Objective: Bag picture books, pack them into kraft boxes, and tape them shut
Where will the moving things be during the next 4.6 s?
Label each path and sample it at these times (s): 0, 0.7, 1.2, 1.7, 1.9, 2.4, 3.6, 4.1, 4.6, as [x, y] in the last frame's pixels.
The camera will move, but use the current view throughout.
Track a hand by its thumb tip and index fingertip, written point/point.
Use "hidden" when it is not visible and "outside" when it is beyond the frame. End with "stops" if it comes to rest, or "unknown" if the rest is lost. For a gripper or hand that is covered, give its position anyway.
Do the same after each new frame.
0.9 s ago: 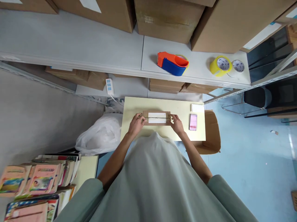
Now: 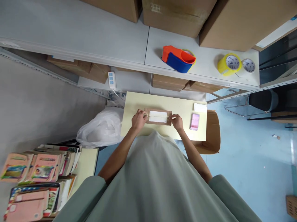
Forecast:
small kraft box with white labels: [158, 117] [157, 116] [157, 116] [157, 116] [157, 116] [157, 116] [151, 115] stops
orange and blue tape dispenser: [179, 59] [179, 59] [178, 57] [155, 103] [152, 113] [146, 125] [142, 117] stops
left hand: [146, 116]/[147, 115] [148, 100]/[151, 98] [154, 80]/[155, 81] [119, 108]/[117, 98] [119, 114]/[120, 109] [125, 120]/[129, 122] [145, 115]/[146, 116] [144, 117]/[144, 113] [149, 120]/[149, 112]
right hand: [170, 118]/[169, 118] [176, 99]/[175, 95] [173, 64]/[182, 56] [152, 113]/[158, 107] [147, 121]/[154, 114] [143, 131]/[153, 124] [136, 117]/[150, 117] [137, 119]/[151, 117] [136, 120]/[150, 117]

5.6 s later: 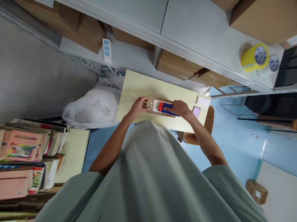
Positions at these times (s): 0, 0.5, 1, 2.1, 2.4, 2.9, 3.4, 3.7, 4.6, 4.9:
small kraft box with white labels: [159, 107] [158, 105] [160, 106] [163, 106] [163, 108] [162, 118] [159, 109] stops
orange and blue tape dispenser: [167, 109] [164, 106] hidden [183, 113] [186, 109] [182, 125] [178, 124] [180, 125] [176, 116] [177, 116]
left hand: [150, 109]/[149, 101] [148, 100]/[146, 101] [152, 103]/[147, 102] [155, 103]/[150, 102] [156, 104]/[152, 103] [151, 122]/[148, 121] [146, 119]/[145, 117] [148, 118]/[145, 112] [169, 114]/[160, 106] [172, 115]/[161, 106]

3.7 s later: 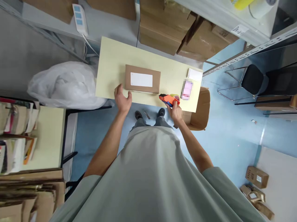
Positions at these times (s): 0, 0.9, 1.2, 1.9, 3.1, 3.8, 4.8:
small kraft box with white labels: [142, 80] [142, 78] [142, 78] [140, 78] [141, 76] [131, 76] [131, 80]
orange and blue tape dispenser: [169, 100] [165, 92] [166, 91] [165, 88] [165, 79] [142, 92] [160, 78]
left hand: [130, 91]/[125, 84] [153, 83]/[143, 78] [156, 83]/[144, 77] [157, 75]/[155, 68] [158, 84]/[157, 82] [146, 71]/[144, 67] [145, 71]/[140, 63]
right hand: [166, 103]/[171, 102] [164, 98]/[165, 94] [164, 97]/[166, 92] [164, 94]/[164, 89] [166, 82]/[162, 80] [146, 94]/[141, 94] [163, 81]/[159, 79]

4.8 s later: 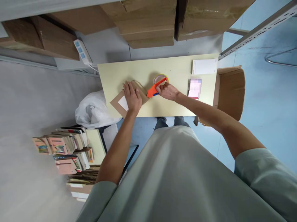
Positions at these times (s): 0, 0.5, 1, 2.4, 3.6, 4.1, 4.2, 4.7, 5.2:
small kraft box with white labels: [129, 99] [126, 92] [126, 92] [124, 92] [118, 97] [122, 97] [123, 98] [141, 99] [146, 98]
orange and blue tape dispenser: [158, 86] [150, 104] [161, 87] [156, 79] outside stops
left hand: [137, 88]/[131, 79] [143, 99]/[145, 94] [143, 100]/[145, 94] [144, 100]/[146, 94] [97, 61]/[96, 52] [114, 76]/[117, 86] [112, 76]/[115, 88] [134, 102]/[134, 98] [140, 96]/[138, 101]
right hand: [160, 90]/[157, 87] [151, 108]/[149, 106] [163, 92]/[162, 87] [147, 88]/[148, 86] outside [147, 94]/[143, 96] [149, 92]/[143, 94] [163, 98]/[160, 106] [158, 98]/[161, 102]

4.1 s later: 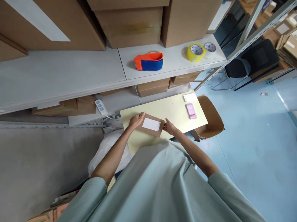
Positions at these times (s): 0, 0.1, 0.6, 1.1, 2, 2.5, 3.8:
small kraft box with white labels: [151, 125] [153, 124] [166, 121] [166, 121] [167, 115] stops
left hand: [144, 112]/[142, 120] [145, 112]/[143, 121] [158, 127]/[157, 125] [161, 121]/[158, 127] [164, 128]/[158, 122] [178, 105]/[174, 97] [188, 101]/[187, 98]
right hand: [166, 118]/[161, 122] [168, 116]/[163, 120] [181, 115]/[178, 122] [175, 118]/[175, 122] [186, 119]/[181, 113] [193, 99]/[191, 97] [191, 100]/[187, 101]

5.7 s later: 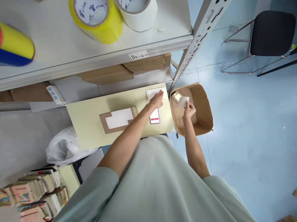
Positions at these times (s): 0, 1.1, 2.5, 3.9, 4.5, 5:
white shipping label: [184, 102] [106, 130] [25, 158] [58, 147] [76, 149] [100, 142]
left hand: [160, 103]/[164, 93] [109, 153]/[114, 149] [15, 177]/[28, 174] [10, 142]/[23, 136] [77, 157]/[71, 155] [85, 149]/[91, 143]
right hand: [189, 99]/[185, 104] [121, 138]/[116, 136] [24, 172]/[32, 169] [46, 158]/[62, 156] [69, 153]/[81, 150] [111, 138]/[119, 135]

